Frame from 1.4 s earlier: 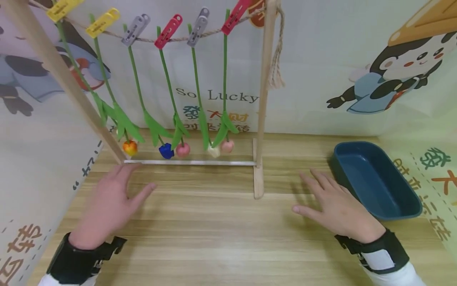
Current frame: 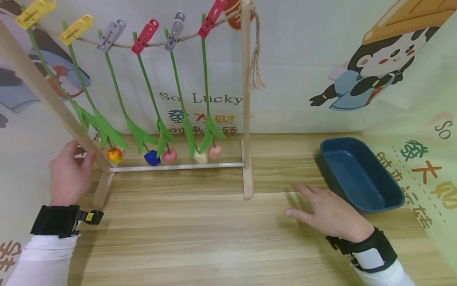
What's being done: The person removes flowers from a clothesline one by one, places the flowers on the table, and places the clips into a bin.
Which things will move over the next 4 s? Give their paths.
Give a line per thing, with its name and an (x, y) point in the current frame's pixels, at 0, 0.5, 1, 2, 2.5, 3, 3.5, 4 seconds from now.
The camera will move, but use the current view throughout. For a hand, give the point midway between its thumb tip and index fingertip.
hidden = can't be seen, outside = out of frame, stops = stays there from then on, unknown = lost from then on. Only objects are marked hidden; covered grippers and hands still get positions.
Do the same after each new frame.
wooden clothesline rack: (179, 167) (189, 167) (206, 169) (229, 172) (229, 176) stops
white tulip: (74, 104) (74, 104) (74, 104) (74, 104) (74, 104) (74, 104) (146, 73) (147, 67)
yellow clothespin: (35, 12) (35, 12) (35, 12) (35, 12) (35, 12) (35, 12) (35, 12) (153, 25)
left hand: (94, 144) (106, 143) (127, 147) (153, 148) (148, 143) (140, 109) (147, 71) (148, 74)
right hand: (278, 192) (279, 192) (280, 192) (277, 193) (259, 183) (221, 114) (165, 20) (162, 27)

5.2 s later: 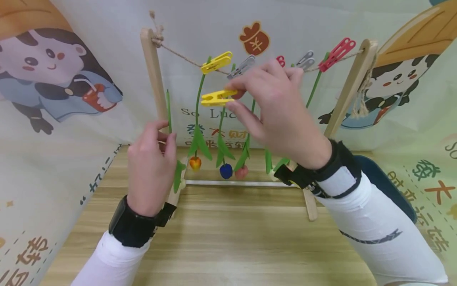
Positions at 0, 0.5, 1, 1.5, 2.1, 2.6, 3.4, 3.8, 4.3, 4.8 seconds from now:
white tulip: (171, 135) (187, 162) (180, 205) (192, 221) stops
yellow clothespin: (218, 98) (263, 149) (324, 167) (363, 185) (358, 200) (357, 202) stops
left hand: (171, 130) (186, 161) (209, 198) (223, 216) (221, 213) (218, 210) (204, 170) (191, 132) (196, 103) (196, 105)
right hand: (221, 102) (260, 154) (316, 169) (352, 183) (350, 198) (348, 196) (308, 153) (277, 107) (221, 62) (220, 66)

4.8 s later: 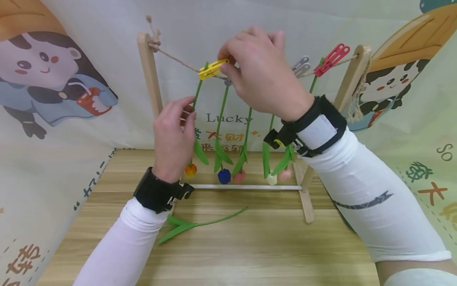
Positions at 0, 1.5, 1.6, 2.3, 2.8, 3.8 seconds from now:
orange tulip: (195, 127) (200, 161) (208, 171) (165, 229) (169, 227) (171, 233)
yellow clothespin: (214, 69) (274, 132) (287, 139) (351, 169) (358, 195) (353, 199)
left hand: (193, 108) (195, 164) (199, 174) (208, 206) (208, 210) (206, 205)
right hand: (217, 70) (274, 137) (285, 143) (340, 171) (347, 193) (346, 193)

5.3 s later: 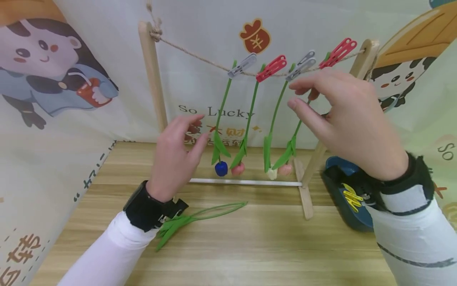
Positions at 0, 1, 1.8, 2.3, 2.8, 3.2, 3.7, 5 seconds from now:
blue tulip: (216, 135) (218, 134) (216, 135) (210, 138) (214, 155) (216, 188) (178, 225) (165, 230)
gray clothespin: (242, 66) (241, 68) (251, 63) (261, 60) (301, 115) (337, 143) (360, 173) (356, 187)
left hand: (204, 126) (219, 111) (216, 115) (210, 127) (208, 159) (213, 186) (213, 204) (210, 205)
right hand: (281, 100) (243, 66) (253, 58) (266, 62) (300, 118) (332, 147) (348, 172) (349, 186)

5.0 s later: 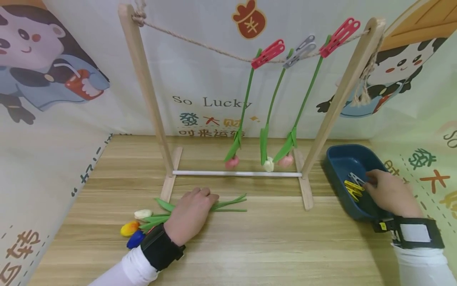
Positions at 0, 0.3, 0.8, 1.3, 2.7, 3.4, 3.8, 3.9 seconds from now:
pink tulip: (239, 133) (239, 133) (239, 133) (239, 133) (241, 134) (232, 132) (221, 141) (221, 146)
red clothespin: (268, 54) (268, 54) (268, 54) (268, 54) (267, 58) (282, 44) (300, 71) (303, 84)
left hand: (208, 198) (208, 192) (207, 162) (215, 131) (241, 104) (232, 116) (220, 137) (219, 141)
right hand: (350, 177) (348, 163) (347, 130) (327, 84) (272, 54) (286, 40) (305, 76) (307, 89)

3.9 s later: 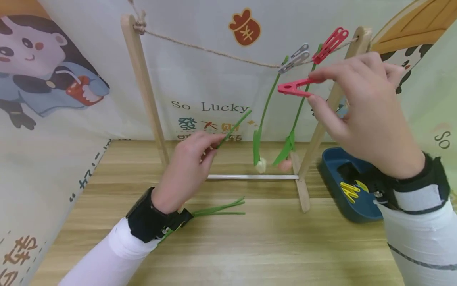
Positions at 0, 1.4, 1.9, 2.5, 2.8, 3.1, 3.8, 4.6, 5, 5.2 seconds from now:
pink tulip: (218, 145) (183, 219) (199, 228) stops
red clothespin: (296, 87) (369, 193) (363, 197) (367, 202) stops
left hand: (217, 144) (213, 203) (213, 203) (217, 178) (220, 156) (230, 132) (257, 107) (258, 111) (257, 112) (255, 114)
right hand: (300, 92) (359, 195) (357, 196) (360, 165) (360, 135) (353, 100) (292, 57) (291, 61) (293, 60) (298, 56)

